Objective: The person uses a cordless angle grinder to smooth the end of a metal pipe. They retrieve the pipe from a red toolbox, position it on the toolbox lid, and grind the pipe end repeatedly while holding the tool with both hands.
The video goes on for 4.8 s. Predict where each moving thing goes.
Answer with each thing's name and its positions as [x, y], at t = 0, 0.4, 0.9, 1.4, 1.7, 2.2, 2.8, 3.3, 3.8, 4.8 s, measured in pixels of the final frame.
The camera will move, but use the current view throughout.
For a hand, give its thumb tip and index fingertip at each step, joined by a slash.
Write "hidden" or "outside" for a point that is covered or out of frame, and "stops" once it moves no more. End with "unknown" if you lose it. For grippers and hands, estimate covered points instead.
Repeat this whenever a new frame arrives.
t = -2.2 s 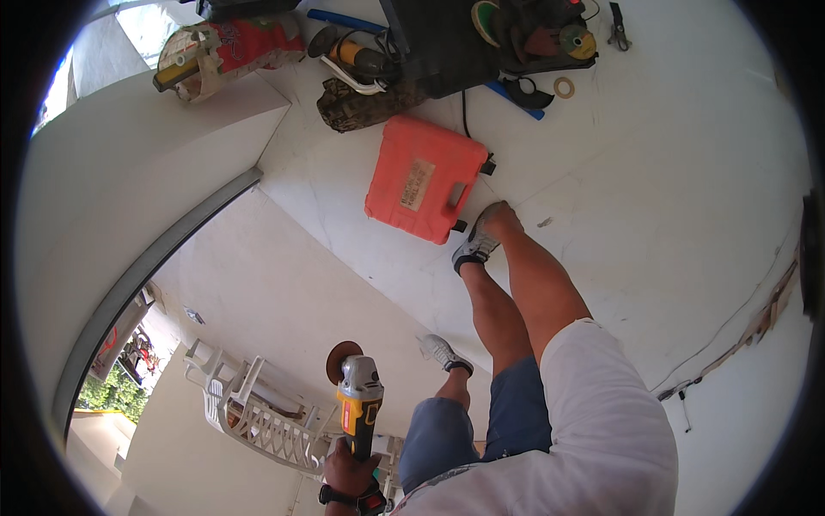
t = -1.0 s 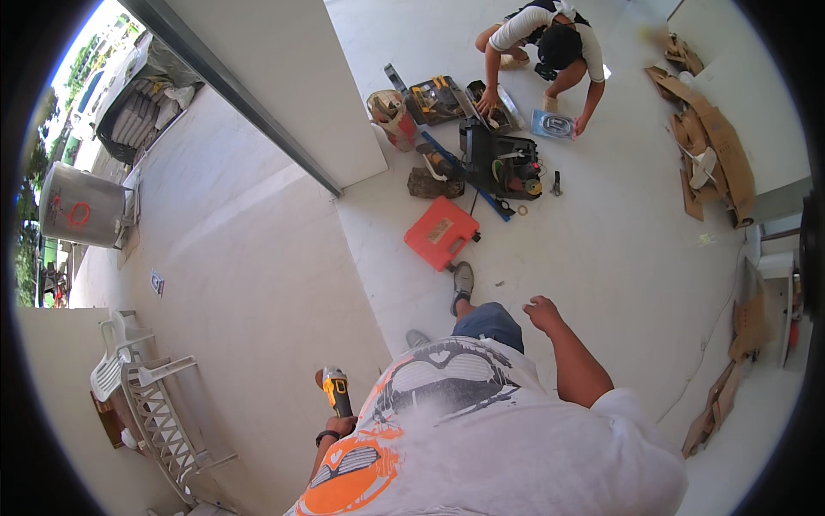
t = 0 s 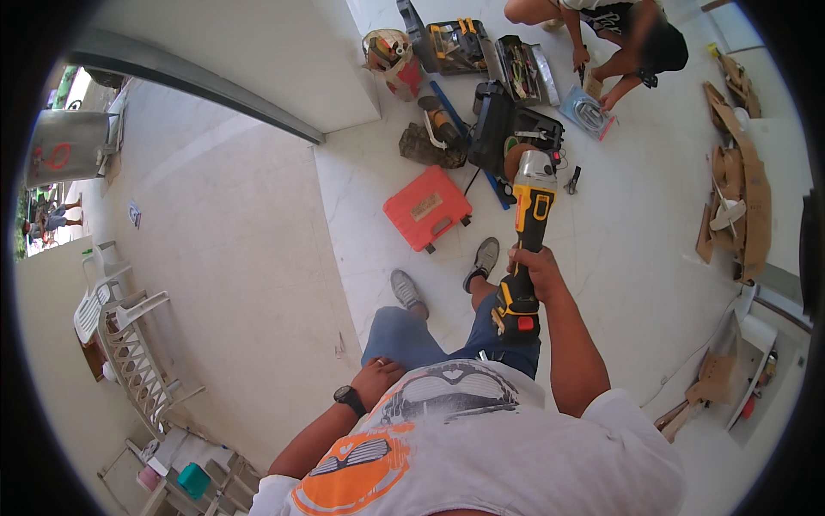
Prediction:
yellow and black cordless angle grinder: [530, 232] [498, 194] [520, 195] [526, 210] [535, 220] [544, 232] [513, 216] [491, 205] [476, 199] [479, 204]
red plastic toolbox: [427, 206] [427, 206] [422, 204] [404, 207] stops
bent chrome metal pipe: [432, 134] [432, 134] [432, 134] [432, 134] [432, 134] [418, 138] [429, 193] [446, 199] [434, 210] [434, 210]
left hand: [398, 390]/[403, 377] [433, 331]/[430, 326] [458, 223]/[467, 203] [447, 228]/[451, 215] [451, 186]/[444, 175] [417, 151]/[416, 147] [423, 204]/[413, 202] [444, 207]/[441, 196] [474, 234]/[474, 209] [486, 236]/[476, 213]
right hand: [511, 251]/[511, 254] [486, 210]/[488, 211] [504, 210]/[506, 210] [510, 217]/[513, 214] [517, 232]/[520, 228] [528, 240]/[531, 237] [499, 222]/[499, 218] [482, 208]/[478, 210] [483, 204]/[477, 189] [489, 192]/[475, 196]

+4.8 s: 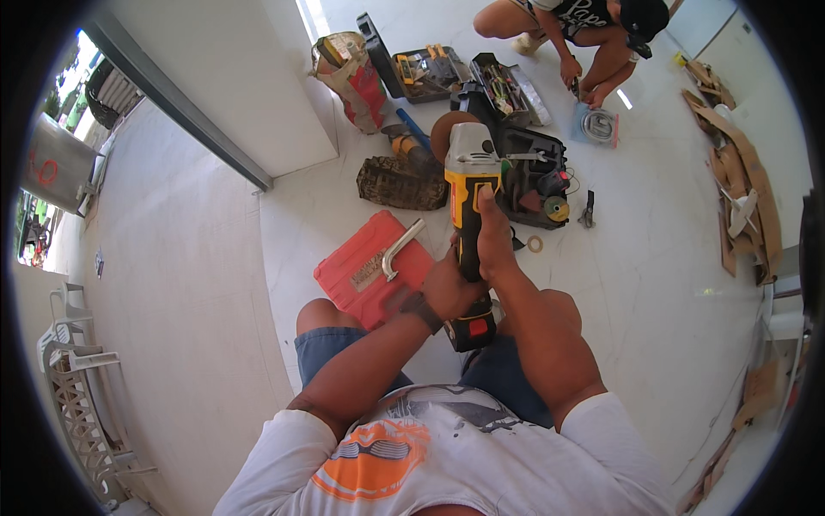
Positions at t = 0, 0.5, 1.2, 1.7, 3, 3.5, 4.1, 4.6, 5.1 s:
yellow and black cordless angle grinder: [470, 226] [456, 234] [423, 269] stops
bent chrome metal pipe: [400, 245] [400, 245] [415, 232] [416, 230] stops
left hand: [488, 282]/[468, 249] [446, 300]/[442, 277] [393, 265]/[385, 260] [399, 264]/[389, 257] [403, 263]/[391, 255] [404, 261]/[392, 249] stops
right hand: [486, 189]/[463, 211] [436, 259]/[446, 239] [423, 290]/[435, 271] stops

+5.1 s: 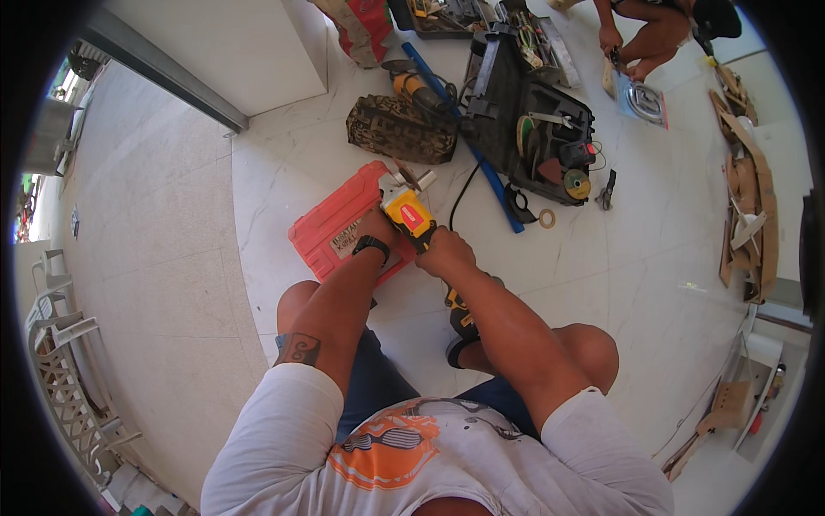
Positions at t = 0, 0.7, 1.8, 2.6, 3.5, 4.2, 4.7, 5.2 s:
yellow and black cordless angle grinder: [423, 235] [409, 213] [445, 220] [554, 297] [502, 260] [483, 229] stops
bent chrome metal pipe: [419, 183] [387, 221] [414, 218] [467, 197] [398, 196] stops
left hand: [398, 221]/[383, 203] [382, 213]/[367, 208] [445, 279]/[437, 257] [477, 217]/[467, 223] [389, 215]/[377, 208] [394, 214]/[387, 201] stops
right hand: [419, 262]/[438, 241] [400, 238]/[417, 220] [434, 236]/[446, 222] [537, 306]/[540, 298] [489, 279]/[502, 262] [473, 243]/[484, 227] [472, 240]/[484, 223] [471, 241]/[485, 220]

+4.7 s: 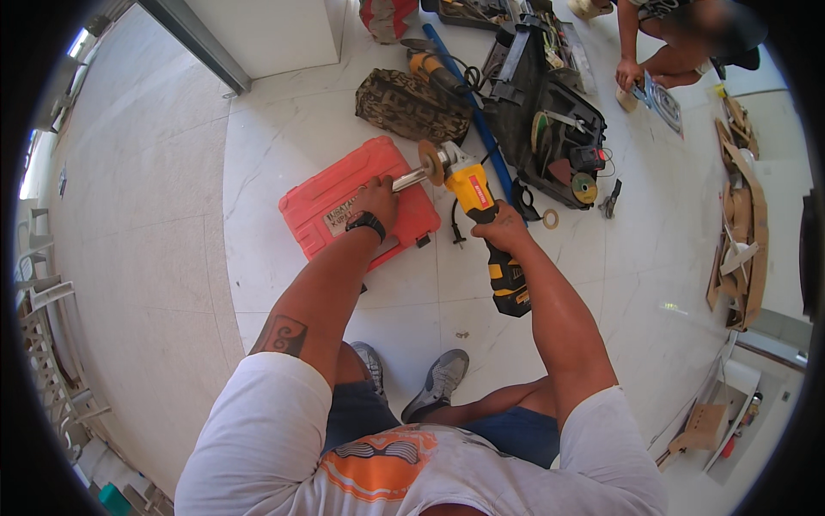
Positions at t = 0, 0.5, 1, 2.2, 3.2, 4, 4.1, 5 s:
yellow and black cordless angle grinder: [486, 217] [485, 216] [488, 219] [496, 238] hidden [498, 246] [498, 245] [504, 251]
bent chrome metal pipe: [405, 182] [405, 181] [405, 182] [420, 208] stops
left hand: [395, 196]/[389, 182] [396, 197]/[389, 182] [396, 197]/[389, 182] [409, 224]/[399, 213] stops
right hand: [476, 231]/[489, 215] [475, 231]/[490, 212] [477, 233]/[493, 211] [487, 253]/[499, 234] unknown

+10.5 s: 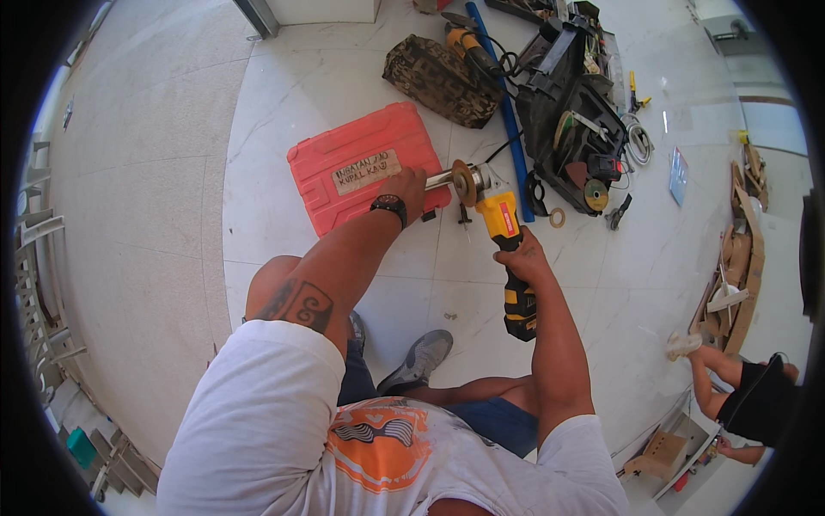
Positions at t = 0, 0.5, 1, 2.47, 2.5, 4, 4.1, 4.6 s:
yellow and black cordless angle grinder: [509, 241] [510, 246] [508, 239] [508, 245] [508, 242] [524, 244] [526, 242] [531, 239]
bent chrome metal pipe: [436, 179] [436, 179] [436, 179] [436, 183] [436, 179] [442, 180] [441, 182] [461, 203]
left hand: [416, 189]/[414, 181] [416, 189]/[414, 181] [417, 191]/[414, 181] [417, 193]/[414, 183] [417, 193]/[414, 182] [418, 199]/[408, 178] [417, 197]/[404, 172] [502, 327]/[492, 272]
right hand: [498, 256]/[510, 239] [498, 260]/[511, 241] [497, 255]/[509, 236] [497, 259]/[509, 240] [497, 257]/[509, 238] [514, 241]/[514, 239] [532, 234]/[518, 238] [558, 228]/[528, 228]

